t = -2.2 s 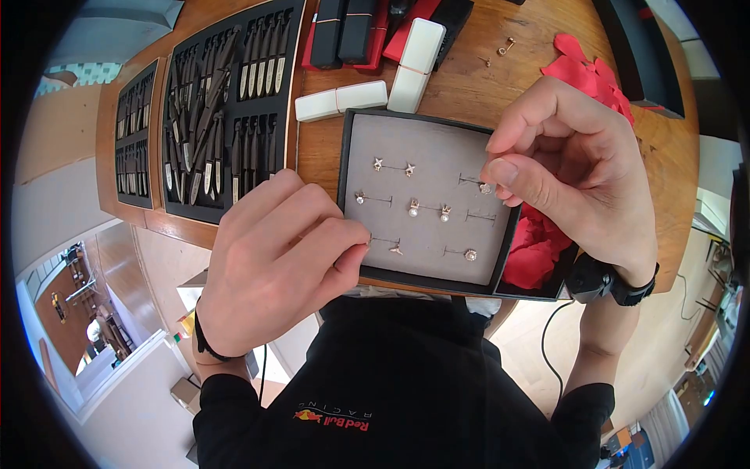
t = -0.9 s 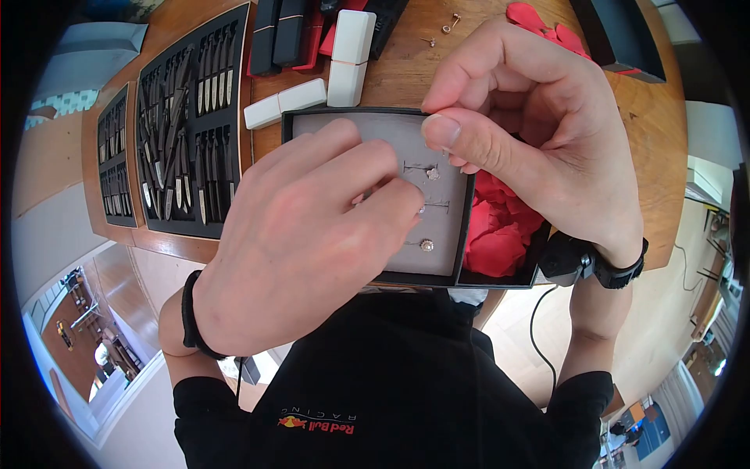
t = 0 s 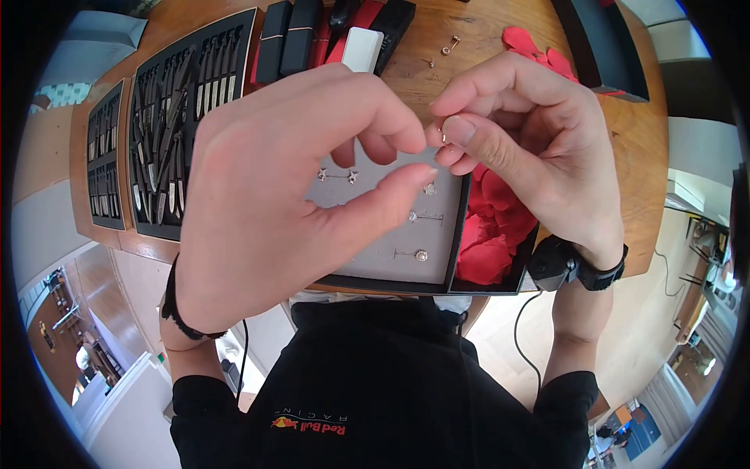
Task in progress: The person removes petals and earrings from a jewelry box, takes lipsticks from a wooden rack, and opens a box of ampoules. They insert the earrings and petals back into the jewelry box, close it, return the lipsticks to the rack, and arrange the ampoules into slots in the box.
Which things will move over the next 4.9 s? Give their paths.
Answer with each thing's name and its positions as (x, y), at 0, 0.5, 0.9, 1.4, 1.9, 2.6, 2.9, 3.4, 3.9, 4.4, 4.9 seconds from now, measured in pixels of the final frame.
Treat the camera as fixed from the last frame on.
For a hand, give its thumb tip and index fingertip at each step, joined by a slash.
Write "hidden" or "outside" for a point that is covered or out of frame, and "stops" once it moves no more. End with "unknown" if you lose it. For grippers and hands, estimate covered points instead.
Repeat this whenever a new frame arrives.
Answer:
whale-tail stud earring: (443, 135) (430, 147) (431, 149) (426, 158) hidden hidden hidden hidden hidden (320, 246) (324, 252)
left hand: (391, 175)/(399, 152) (391, 159)/(401, 146) (396, 155)/(395, 150) (391, 170)/(386, 156) (395, 185)/(408, 152) (313, 250)/(315, 239) (311, 270)/(315, 253) (308, 244)/(312, 233) (299, 261)/(311, 244) (295, 261)/(303, 249) (301, 258)/(300, 248)
right hand: (450, 132)/(437, 103) (445, 154)/(428, 119) (439, 171)/(434, 135) (435, 170)/(435, 148) (439, 165)/(423, 150) (436, 188)/(415, 176) (434, 187)/(412, 174) (434, 190)/(413, 177) (435, 191)/(415, 179) (432, 194)/(414, 178) (426, 200)/(413, 177)

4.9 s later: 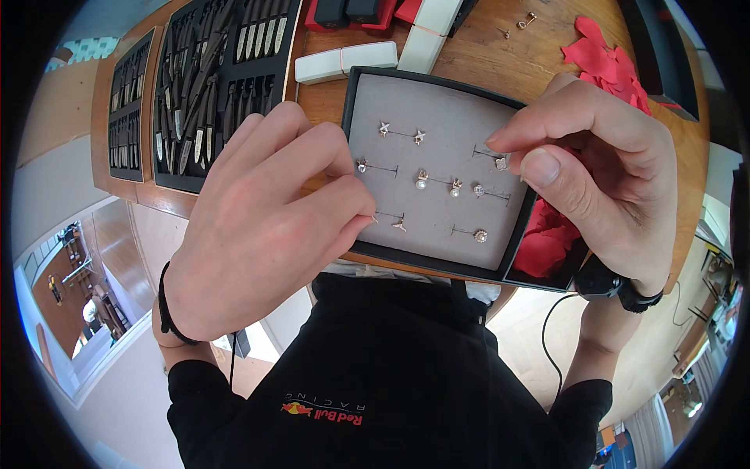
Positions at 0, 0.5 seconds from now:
whale-tail stud earring: (375, 219) (359, 215)
left hand: (344, 224)/(347, 211) (411, 47)/(384, 42)
right hand: (527, 171)/(503, 144) (602, 99)/(570, 75)

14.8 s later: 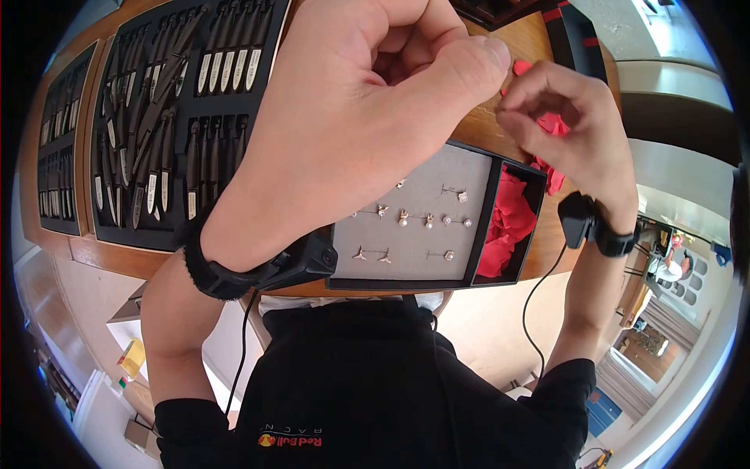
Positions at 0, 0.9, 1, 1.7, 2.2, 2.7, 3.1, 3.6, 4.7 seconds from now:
left hand: (513, 60)/(468, 89) (454, 64)/(419, 98) (445, 64)/(412, 98) (424, 65)/(399, 98) (403, 60)/(379, 94) (398, 60)/(375, 93) (394, 59)/(371, 92) (383, 59)/(361, 91) (421, 49)/(394, 83)
right hand: (508, 120)/(507, 110) (458, 197)/(459, 182) (457, 200)/(459, 182) (459, 194)/(463, 182) (458, 195)/(461, 180) (455, 197)/(458, 181) (454, 195)/(458, 180) (453, 195)/(456, 180) (546, 152)/(554, 103)

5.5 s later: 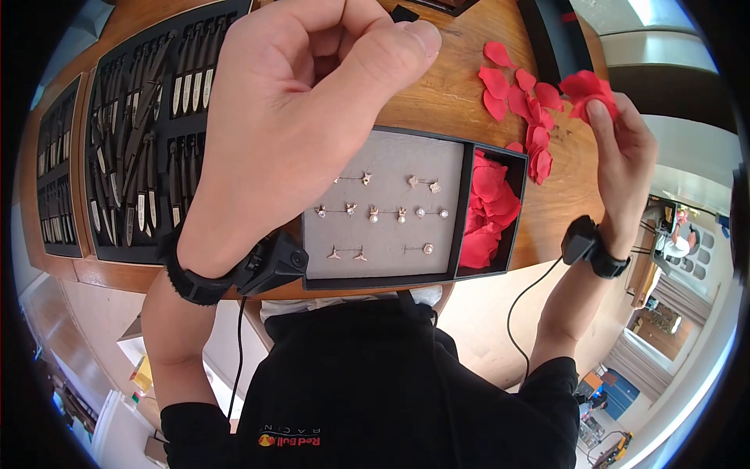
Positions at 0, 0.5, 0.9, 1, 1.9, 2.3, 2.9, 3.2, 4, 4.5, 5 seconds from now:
bunch of red petals: (587, 94) (502, 212) (486, 204) (482, 203) (493, 204) (493, 204) (493, 204) (493, 204) hidden hidden hidden
bunch of red petals: (498, 82) (498, 82) (498, 82) (498, 82) (522, 75) (499, 190) (503, 177) (503, 177) hidden hidden hidden
bunch of red petals: (539, 100) (539, 100) (539, 100) (539, 100) (539, 100) (539, 100) (528, 97) (532, 107) (508, 213) (511, 222) (494, 213)
right hand: (581, 108)/(575, 95) (503, 207)/(517, 173) (500, 207)/(505, 193) (491, 200)/(495, 190) (517, 95)/(514, 78) (508, 198)/(508, 174) (527, 108)/(522, 81) (528, 110)/(522, 93) (501, 230)/(496, 197) (518, 244)/(525, 209) (497, 221)/(511, 205)

